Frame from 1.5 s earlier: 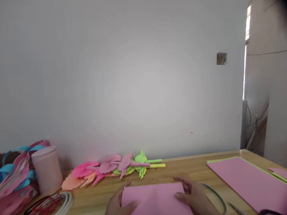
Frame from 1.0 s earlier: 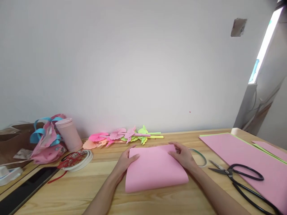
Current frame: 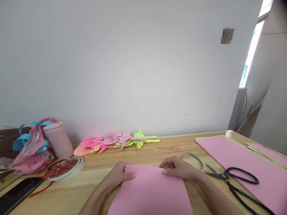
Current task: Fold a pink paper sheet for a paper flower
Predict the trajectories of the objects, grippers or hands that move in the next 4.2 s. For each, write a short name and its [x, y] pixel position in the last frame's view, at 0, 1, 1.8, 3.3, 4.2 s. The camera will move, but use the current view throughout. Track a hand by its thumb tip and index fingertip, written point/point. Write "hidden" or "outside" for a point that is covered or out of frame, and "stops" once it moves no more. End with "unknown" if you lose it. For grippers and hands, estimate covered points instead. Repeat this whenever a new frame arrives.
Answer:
pink paper sheet: [150, 192] [145, 174] [146, 171] [147, 173] [146, 173]
left hand: [137, 175]/[138, 177] [140, 166]/[139, 173] [141, 166]/[142, 171] [142, 165]/[142, 172] [140, 159]/[137, 170]
right hand: [166, 174]/[163, 172] [164, 179]/[163, 174] [160, 174]/[163, 171] [163, 176]/[161, 177] [157, 167]/[158, 173]

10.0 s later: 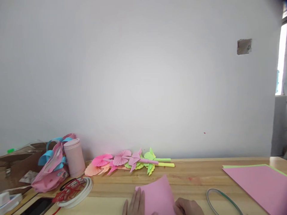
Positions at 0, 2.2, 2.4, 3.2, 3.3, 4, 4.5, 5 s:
pink paper sheet: hidden [156, 188] [158, 190] [168, 200] [168, 202] [167, 212] [153, 209] [163, 200]

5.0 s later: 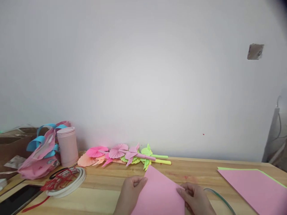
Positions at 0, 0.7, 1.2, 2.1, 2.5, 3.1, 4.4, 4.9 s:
pink paper sheet: [159, 196] [161, 204] [157, 204] [163, 196] [166, 204] [166, 205] outside outside
left hand: [147, 177]/[146, 189] [150, 186]/[151, 189] [145, 188]/[148, 194] [151, 191]/[152, 181] [153, 206]/[153, 188] [153, 207]/[153, 189] unknown
right hand: [176, 186]/[179, 194] [177, 187]/[178, 179] outside [177, 183]/[182, 175] [175, 188]/[178, 176] [174, 189]/[178, 176] [172, 211]/outside [171, 211]/outside

